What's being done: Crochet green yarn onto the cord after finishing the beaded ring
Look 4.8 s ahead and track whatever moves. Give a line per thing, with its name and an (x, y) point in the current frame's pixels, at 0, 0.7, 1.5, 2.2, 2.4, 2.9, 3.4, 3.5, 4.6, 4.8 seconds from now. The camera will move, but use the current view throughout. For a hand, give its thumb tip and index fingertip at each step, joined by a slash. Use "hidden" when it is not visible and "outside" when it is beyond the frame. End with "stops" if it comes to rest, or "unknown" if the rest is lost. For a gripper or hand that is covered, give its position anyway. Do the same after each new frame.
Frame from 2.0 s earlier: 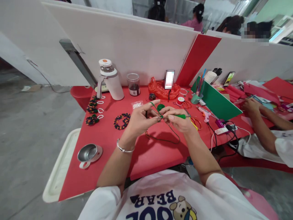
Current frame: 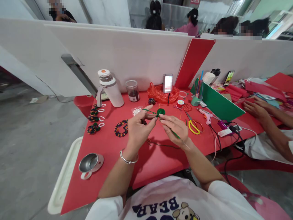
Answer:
green-handled crochet hook: (174, 133) (173, 134) (174, 132) (177, 129) (179, 130) (185, 126) (182, 129) (182, 129) (179, 135) (178, 135)
green yarn crochet piece on cord: (157, 116) (158, 117) (159, 121) (158, 122) (159, 123) (160, 124) (160, 122) (160, 121) (161, 120) (163, 121)
left hand: (157, 117)/(156, 116) (159, 117)/(156, 109) (160, 122)/(159, 110) (160, 123)/(159, 112) (160, 124)/(159, 113) (161, 125)/(162, 114) (161, 123)/(161, 113) (161, 123)/(161, 113) (163, 121)/(162, 113) (164, 122)/(162, 110)
right hand: (164, 127)/(159, 122) (162, 127)/(158, 122) (161, 130)/(159, 126) (165, 130)/(161, 130) (167, 132)/(163, 131) (174, 127)/(169, 129) (172, 128)/(166, 127) (171, 129)/(166, 127) (170, 132)/(164, 131) (169, 133)/(164, 130)

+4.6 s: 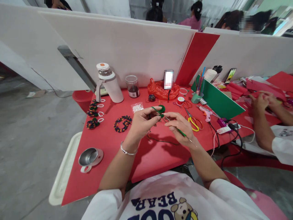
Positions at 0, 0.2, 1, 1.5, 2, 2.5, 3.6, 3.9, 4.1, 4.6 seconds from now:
green-handled crochet hook: (179, 131) (178, 131) (180, 122) (182, 117) (178, 128) (174, 127) (181, 121) (180, 126) (181, 128) (178, 128)
green yarn crochet piece on cord: (162, 116) (163, 117) (161, 121) (160, 123) (159, 119) (160, 118) (160, 121) (163, 118) stops
left hand: (163, 117)/(163, 109) (164, 118)/(163, 106) (162, 122)/(164, 109) (159, 125)/(163, 112) (156, 119)/(160, 112) (161, 117)/(162, 109) (164, 121)/(164, 115) (165, 119)/(164, 109) (166, 118)/(162, 104) (165, 119)/(163, 106)
right hand: (170, 128)/(164, 126) (169, 129)/(164, 126) (172, 126)/(166, 123) (176, 119)/(169, 125) (166, 127)/(162, 128) (161, 128)/(158, 124) (176, 120)/(169, 123) (171, 124)/(165, 122) (171, 125)/(166, 122) (167, 124)/(163, 122)

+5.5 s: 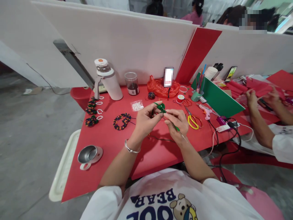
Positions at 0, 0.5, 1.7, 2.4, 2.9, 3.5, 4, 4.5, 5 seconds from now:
green-handled crochet hook: (175, 126) (176, 127) (178, 125) (175, 123) (177, 126) (181, 127) (181, 129) stops
green yarn crochet piece on cord: (163, 112) (163, 116) (163, 114) (163, 112) (162, 116) (162, 117) (161, 117) (160, 117) (162, 117)
right hand: (165, 121)/(163, 115) (166, 126)/(164, 119) (167, 123)/(164, 117) (166, 119)/(164, 114) (166, 127)/(164, 119) (168, 129)/(165, 122) (169, 130)/(167, 123) stops

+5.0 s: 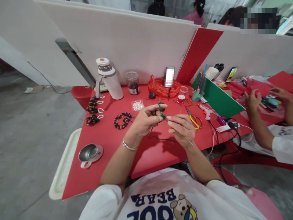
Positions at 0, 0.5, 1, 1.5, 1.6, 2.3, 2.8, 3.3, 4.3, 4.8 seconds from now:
green-handled crochet hook: (180, 130) (177, 129) (178, 124) (178, 124) (180, 124) (184, 122) (182, 123) (180, 124) (179, 125) (181, 122)
green yarn crochet piece on cord: (163, 117) (166, 115) (165, 115) (164, 117) (165, 116) (169, 115) (168, 116) (167, 115) (168, 117) (169, 117)
left hand: (166, 119)/(167, 107) (169, 117)/(166, 103) (168, 117)/(167, 104) (168, 112)/(165, 108) (164, 112)/(164, 110) (160, 111)/(165, 109) (160, 109)/(166, 106) (172, 116)/(166, 102) (168, 115)/(166, 103) (168, 118)/(168, 103)
right hand: (168, 130)/(166, 123) (168, 125)/(165, 118) (167, 117)/(167, 116) (168, 117)/(168, 115) (169, 116)/(169, 115) (173, 115)/(173, 113) (172, 116)/(172, 114) (170, 117)/(169, 116) (171, 118)/(171, 116) (172, 115)/(171, 114)

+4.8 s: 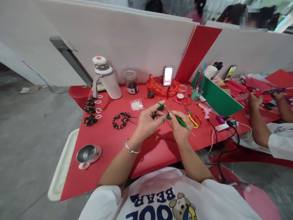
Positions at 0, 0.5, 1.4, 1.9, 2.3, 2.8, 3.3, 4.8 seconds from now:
left hand: (167, 117)/(167, 102) (172, 115)/(169, 102) (167, 119)/(168, 102) (168, 117)/(167, 103) (167, 119)/(169, 101) (169, 118)/(171, 106) (168, 116)/(167, 104) (167, 115)/(164, 101)
right hand: (170, 114)/(170, 113) (170, 119)/(169, 117) (169, 117)/(168, 117) (173, 118)/(171, 116) (170, 119)/(168, 115) (171, 117)/(172, 117) (172, 118)/(172, 116) (170, 122)/(168, 117)

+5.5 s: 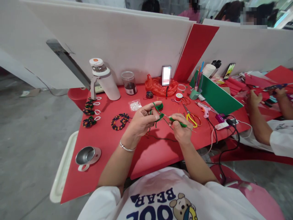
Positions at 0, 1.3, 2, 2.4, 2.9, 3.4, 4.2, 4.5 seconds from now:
green-handled crochet hook: (179, 123) (182, 126) (180, 131) (181, 126) (183, 125) (182, 122) (183, 121) (188, 126)
green yarn crochet piece on cord: (161, 117) (157, 123) (155, 121) (155, 121) (157, 119) (158, 121) (158, 111) (158, 111)
left hand: (162, 118)/(162, 103) (155, 124)/(164, 113) (153, 122)/(160, 114) (154, 122)/(160, 114) (157, 120)/(162, 111) (161, 120)/(161, 111) (160, 112)/(156, 109) (160, 111)/(157, 109)
right hand: (174, 122)/(170, 118) (176, 125)/(172, 124) (172, 131)/(170, 128) (175, 125)/(173, 123) (177, 123)/(173, 121) (177, 120)/(175, 119) (175, 119)/(173, 116) (179, 118)/(172, 118)

